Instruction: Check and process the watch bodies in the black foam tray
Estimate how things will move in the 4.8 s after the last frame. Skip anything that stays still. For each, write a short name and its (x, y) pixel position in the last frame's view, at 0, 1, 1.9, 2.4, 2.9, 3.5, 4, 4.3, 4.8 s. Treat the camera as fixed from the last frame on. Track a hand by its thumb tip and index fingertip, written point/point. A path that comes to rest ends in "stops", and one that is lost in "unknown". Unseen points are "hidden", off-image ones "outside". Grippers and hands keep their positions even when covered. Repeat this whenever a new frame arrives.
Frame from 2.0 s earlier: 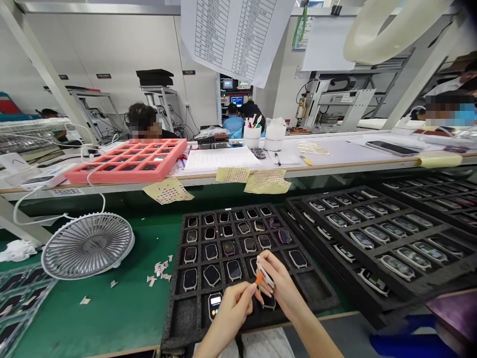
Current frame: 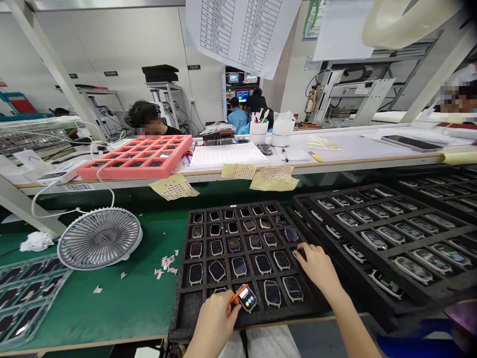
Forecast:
orange stick tool: (236, 295) (242, 273) (257, 279) (244, 278) (163, 264) (253, 290) (265, 292) (265, 292) (250, 289)
silver watch body with dark screen: (301, 255) (276, 252) (263, 274) (255, 279) (301, 250) (302, 255) stops
silver watch body with dark screen: (293, 288) (293, 288) (293, 288) (293, 288) (293, 288) (288, 285) (271, 284) (271, 286) (269, 288)
left hand: (233, 306)/(236, 312) (236, 277)/(242, 290) (255, 280)/(260, 306) (254, 274)/(249, 291) (169, 263)/(165, 270) (248, 292)/(253, 308) (263, 294)/(266, 318) (264, 292)/(267, 319) (264, 286)/(263, 306)
right hand: (298, 250)/(299, 251) (278, 242)/(274, 240) (255, 256)/(257, 266) (251, 259)/(250, 262) (295, 242)/(297, 247) (281, 277)/(280, 277) (267, 268)/(265, 274) (266, 269)/(267, 279) (264, 270)/(260, 268)

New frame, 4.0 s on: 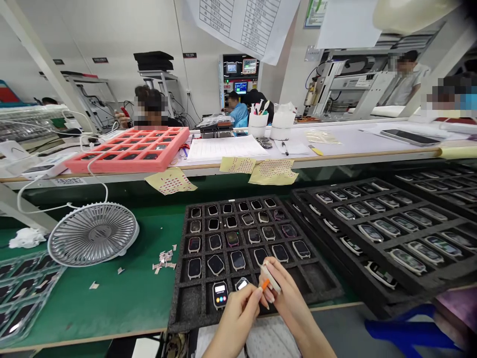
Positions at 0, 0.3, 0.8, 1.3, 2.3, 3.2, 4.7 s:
orange stick tool: (265, 285) (264, 286) (250, 283) (167, 263) (260, 290) (258, 289) (219, 287)
silver watch body with dark screen: (271, 278) (271, 280) (268, 282) (296, 279) stops
left hand: (262, 288)/(266, 310) (264, 287)/(266, 312) (263, 281)/(262, 299) (174, 260)/(172, 266) (257, 292)/(261, 307) (257, 291)/(261, 307) (214, 290)/(219, 301)
right hand: (267, 262)/(264, 268) (266, 264)/(266, 273) (264, 265)/(260, 262) (290, 269)/(290, 273) (264, 267)/(260, 272) (261, 269)/(256, 266) (236, 280)/(232, 283)

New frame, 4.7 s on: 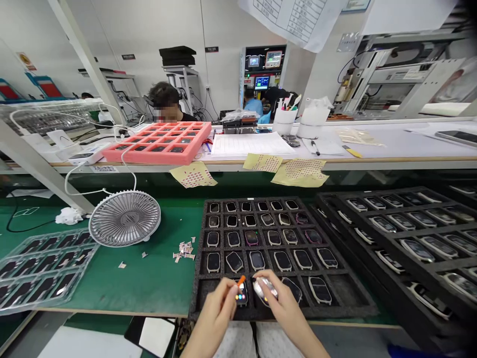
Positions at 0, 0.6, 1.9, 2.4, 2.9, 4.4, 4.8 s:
orange stick tool: (241, 282) (260, 288) (251, 289) (176, 256) (177, 258) (244, 288) (245, 287)
silver watch body with colored icons: (241, 293) (241, 293) (241, 293) (241, 293) (235, 294) (251, 284) (250, 285)
left hand: (236, 285)/(240, 297) (256, 290)/(260, 311) (260, 285)/(257, 303) (181, 256)/(179, 267) (183, 255)/(183, 258) (242, 290)/(245, 312) (244, 289)/(246, 311)
right hand: (258, 279)/(253, 281) (264, 267)/(262, 272) (262, 274)/(261, 275) (256, 285)/(254, 290) (240, 287)/(232, 276) (247, 265)/(246, 272) (244, 267)/(242, 264)

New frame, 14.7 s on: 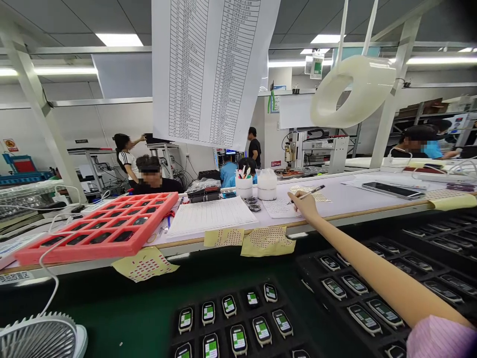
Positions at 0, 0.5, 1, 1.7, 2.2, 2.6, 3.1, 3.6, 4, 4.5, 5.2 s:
orange stick tool: hidden hidden hidden (210, 313) (206, 309) (223, 286) (230, 278) (233, 281) (231, 285) (234, 281) (238, 278)
silver watch body with green checkered screen: (186, 319) (186, 319) (186, 319) (187, 319) (188, 318) (185, 307) (190, 293) (185, 294) (186, 294) (186, 293) (185, 290)
silver watch body with green checkered screen: (208, 313) (208, 313) (208, 313) (205, 316) (203, 318) (208, 297) (207, 285) (207, 289) (205, 289) (207, 286) (210, 275)
black pen: (307, 194) (264, 209) (262, 213) stops
right hand: (285, 193)/(290, 203) (266, 203)/(256, 199) outside (203, 313)/(205, 310) (199, 307)/(199, 312) (206, 278)/(202, 287) (209, 288)/(203, 275) (208, 281)/(201, 278) (207, 285)/(200, 278) (207, 285)/(202, 275) (212, 295)/(206, 264)

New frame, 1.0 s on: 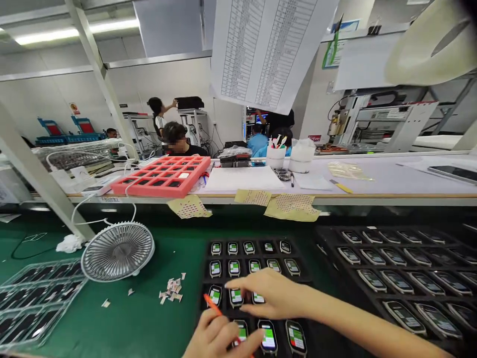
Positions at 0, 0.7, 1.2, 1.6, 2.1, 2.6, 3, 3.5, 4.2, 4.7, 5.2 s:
orange stick tool: hidden (234, 246) (230, 243) (246, 231) (256, 222) (259, 224) (257, 226) (260, 223) (264, 221) (257, 224) (258, 223)
silver watch body with green checkered screen: (216, 249) (216, 247) (217, 247) (217, 238) (224, 227) stops
silver watch body with green checkered screen: (233, 248) (230, 248) (228, 248) (234, 235) (237, 224) (237, 226) (236, 225) (238, 223) (242, 215) (237, 220) (238, 222)
right hand: (244, 307)/(227, 290) (229, 245)/(230, 244) (226, 241)/(225, 245) (234, 222)/(230, 228) (239, 225)/(234, 217) (239, 220)/(233, 218) (238, 222)/(232, 218) (240, 221)/(235, 216) (243, 227)/(238, 208) (238, 224)/(235, 213) (239, 220)/(235, 214)

